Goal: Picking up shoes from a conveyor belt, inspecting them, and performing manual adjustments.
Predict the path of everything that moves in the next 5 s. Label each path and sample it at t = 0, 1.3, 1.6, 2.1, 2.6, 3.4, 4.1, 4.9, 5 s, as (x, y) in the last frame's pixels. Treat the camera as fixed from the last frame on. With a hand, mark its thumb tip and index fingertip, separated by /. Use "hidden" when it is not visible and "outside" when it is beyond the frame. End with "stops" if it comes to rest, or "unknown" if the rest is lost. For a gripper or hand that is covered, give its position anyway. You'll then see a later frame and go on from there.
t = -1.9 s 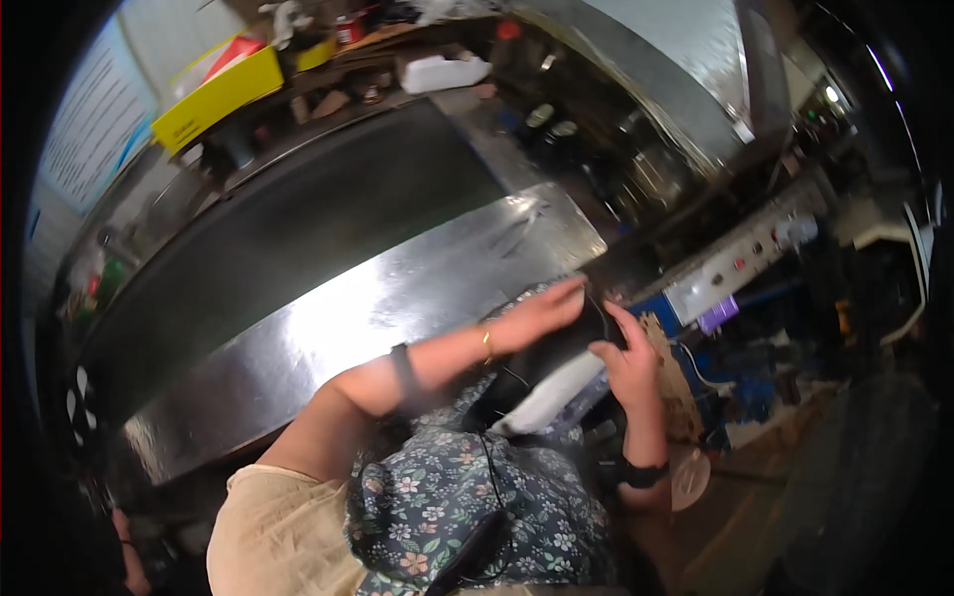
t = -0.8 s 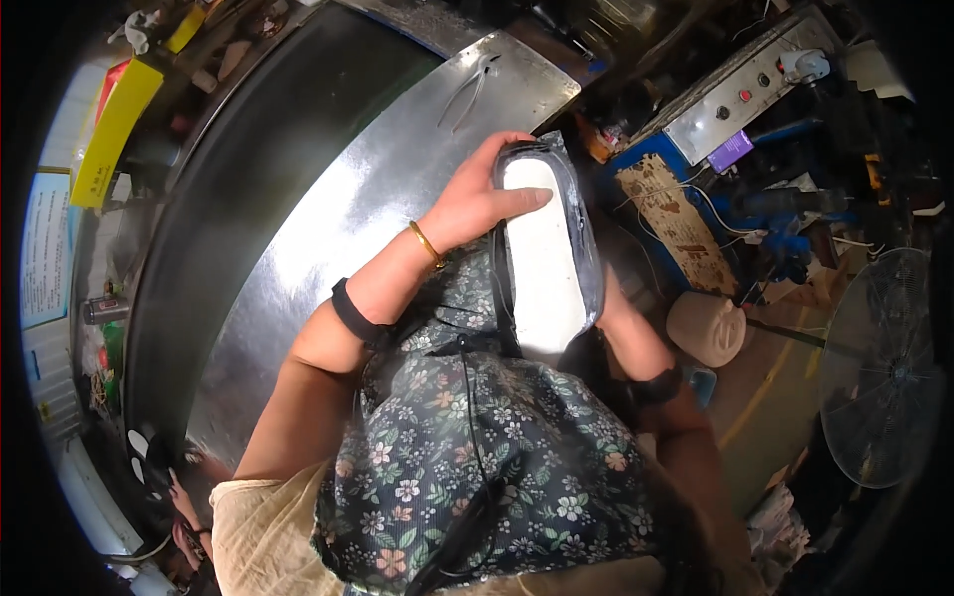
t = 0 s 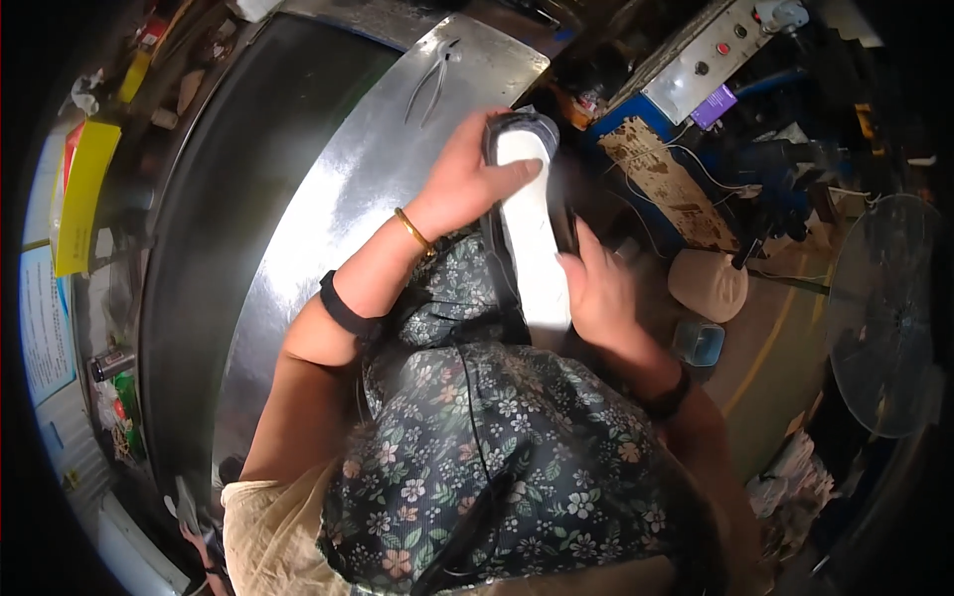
black boot with white insole: (531, 226) (507, 246) (520, 263) (528, 254) (599, 272) (418, 71) outside outside outside
left hand: (535, 165)/(512, 118) (502, 115)/(528, 125) (557, 158)/(570, 138) (575, 205)/(567, 132) (639, 304)/(657, 204) (427, 149)/(425, 127) (417, 153)/(414, 125) (405, 156)/(404, 129) (401, 157)/(399, 131)
right hand: (562, 257)/(576, 225) (581, 202)/(568, 174) (572, 138)/(538, 125) (580, 167)/(565, 131) (709, 186)/(642, 149) (538, 29)/(498, 33) outside outside (500, 12)/outside

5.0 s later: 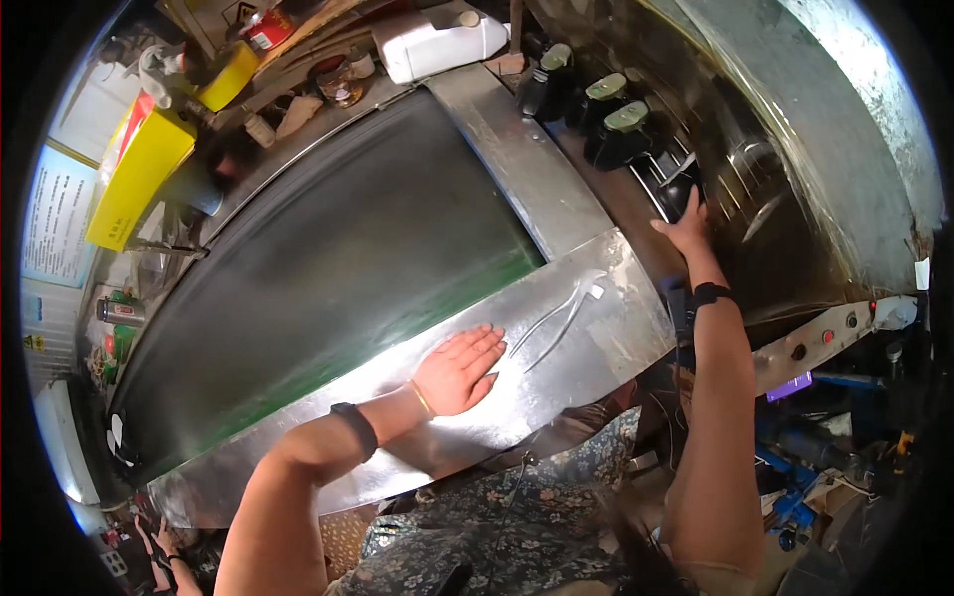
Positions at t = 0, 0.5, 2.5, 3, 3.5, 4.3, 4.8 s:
black boot: (681, 194) (701, 167) hidden hidden hidden hidden hidden
right hand: (666, 215)/(708, 182) (691, 187)/(710, 181) unknown

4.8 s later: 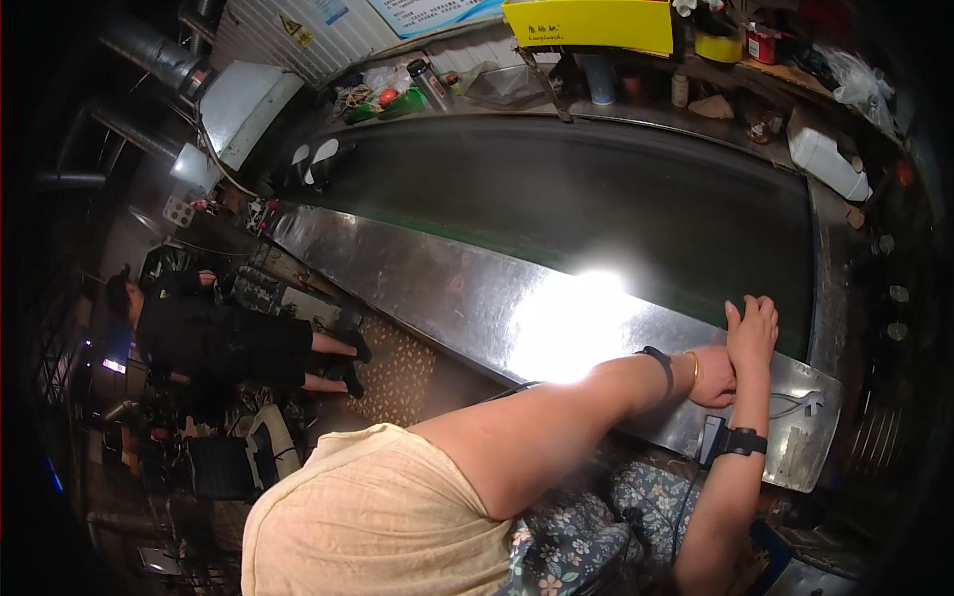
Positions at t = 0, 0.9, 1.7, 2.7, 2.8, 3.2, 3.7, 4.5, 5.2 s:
black boot with white insole: hidden hidden (475, 186) (475, 186) (475, 186) (475, 186) (475, 186) (475, 186) (675, 402)
left hand: (730, 401)/(745, 387) (733, 402)/(749, 388) (733, 402)/(755, 384) (734, 403)/(751, 388) (734, 402)/(751, 386) (732, 399)/(752, 378) (736, 402)/(760, 378) (611, 215)/(620, 192) (624, 407)/(662, 334)
right hand: (732, 308)/(748, 304) (730, 308)/(748, 302) (720, 325)/(734, 318) (718, 326)/(731, 316) (718, 325)/(731, 315) (704, 320)/(717, 304) (706, 331)/(719, 313) (703, 554)/(719, 544) (766, 499)/(789, 473)

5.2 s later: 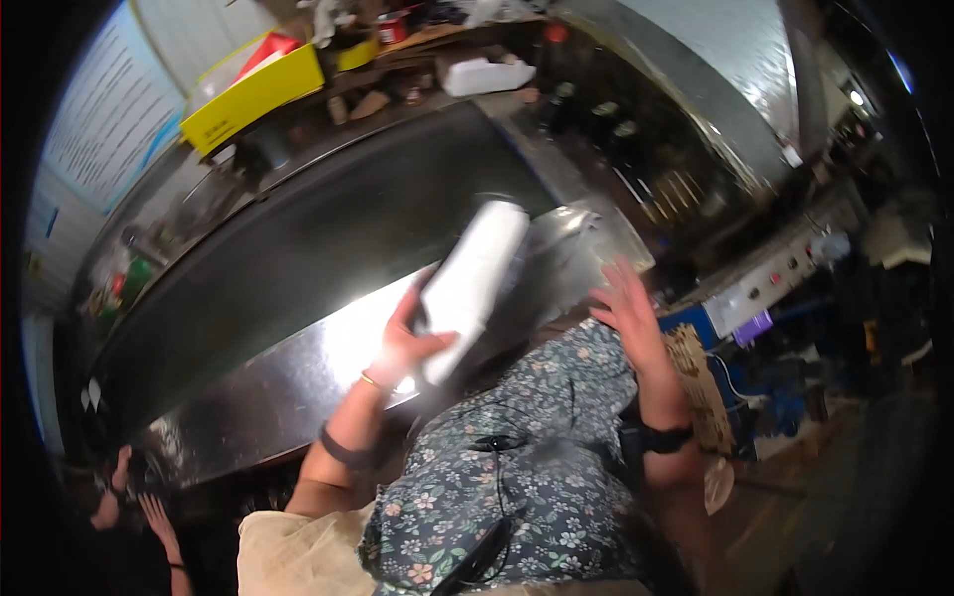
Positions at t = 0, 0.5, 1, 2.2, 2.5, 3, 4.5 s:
black boot with white insole: (470, 286) (656, 384) (672, 381) (636, 383) (630, 386) (622, 394) (632, 441)
left hand: (456, 340)/(434, 278) (622, 373)/(619, 289) (646, 323)/(640, 278) (601, 311)/(573, 309) (568, 351)/(549, 342) (586, 309)/(598, 299) (667, 439)/(692, 377)
right hand: (615, 290)/(613, 265) (664, 332)/(661, 320) (651, 368)/(635, 370) (606, 367)/(622, 340) (619, 363)/(626, 343) (589, 394)/(628, 360) (720, 382)/(694, 349)

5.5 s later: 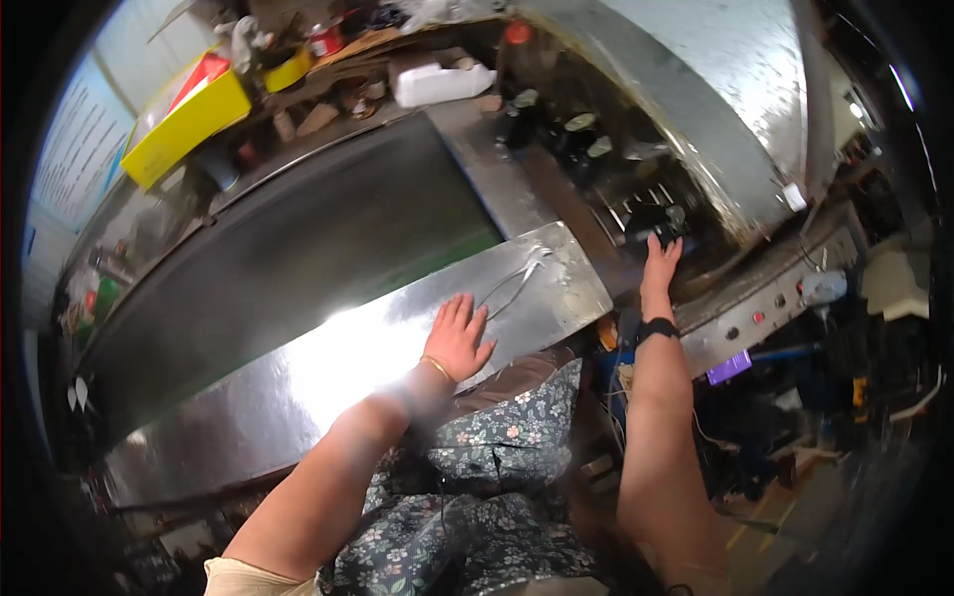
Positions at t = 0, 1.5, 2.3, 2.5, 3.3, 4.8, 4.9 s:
black boot with white insole: hidden (157, 380) (157, 380) (157, 380) (157, 380) (188, 336) (192, 336)
right hand: (642, 237)/(654, 233) (532, 303)/(538, 273) (533, 304)/(538, 274) (533, 304)/(538, 275) (532, 303)/(538, 274) (510, 439)/(528, 408) (509, 440)/(526, 409)

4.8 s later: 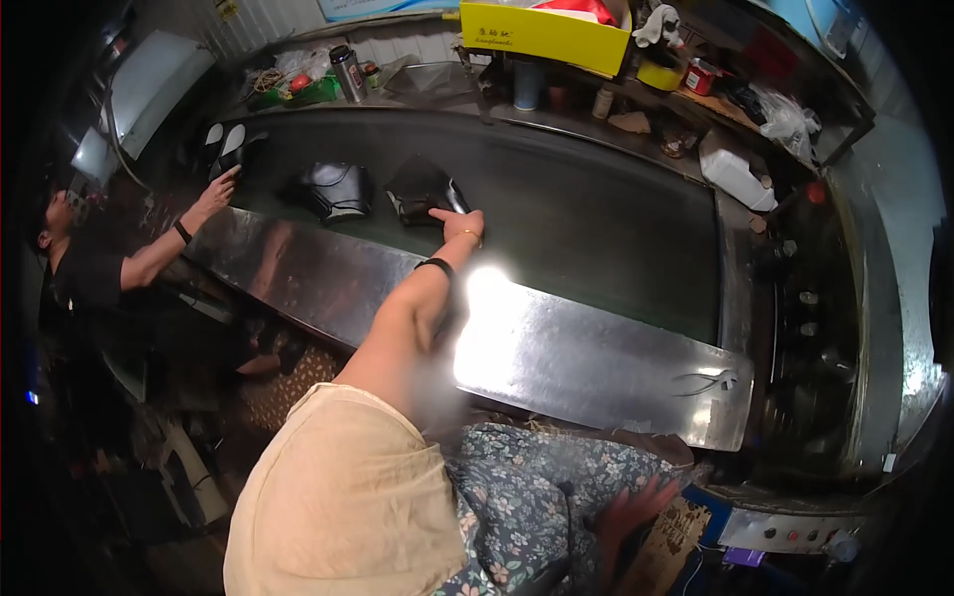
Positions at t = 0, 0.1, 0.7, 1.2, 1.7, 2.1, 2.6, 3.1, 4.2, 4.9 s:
black boot with white insole: (428, 194) (433, 197) (686, 532) (657, 543) (658, 543) (666, 551) (661, 532) (644, 535) (657, 561) (650, 564)
left hand: (480, 214)/(426, 211) (477, 221)/(427, 213) (558, 528)/(637, 467) (676, 501)/(715, 471) (673, 504)/(698, 465) (682, 498)/(702, 459) (671, 458)/(662, 448) (616, 484)/(609, 459) (688, 517)/(701, 503) (687, 486)/(682, 481)
right hand: (626, 491)/(656, 479) (624, 491)/(654, 479) (750, 504)/(754, 470) (646, 523)/(679, 510) (650, 521)/(646, 499) (669, 516)/(676, 513) (637, 513)/(663, 505) (623, 512)/(650, 511) (699, 523)/(702, 499) (702, 517)/(714, 493)

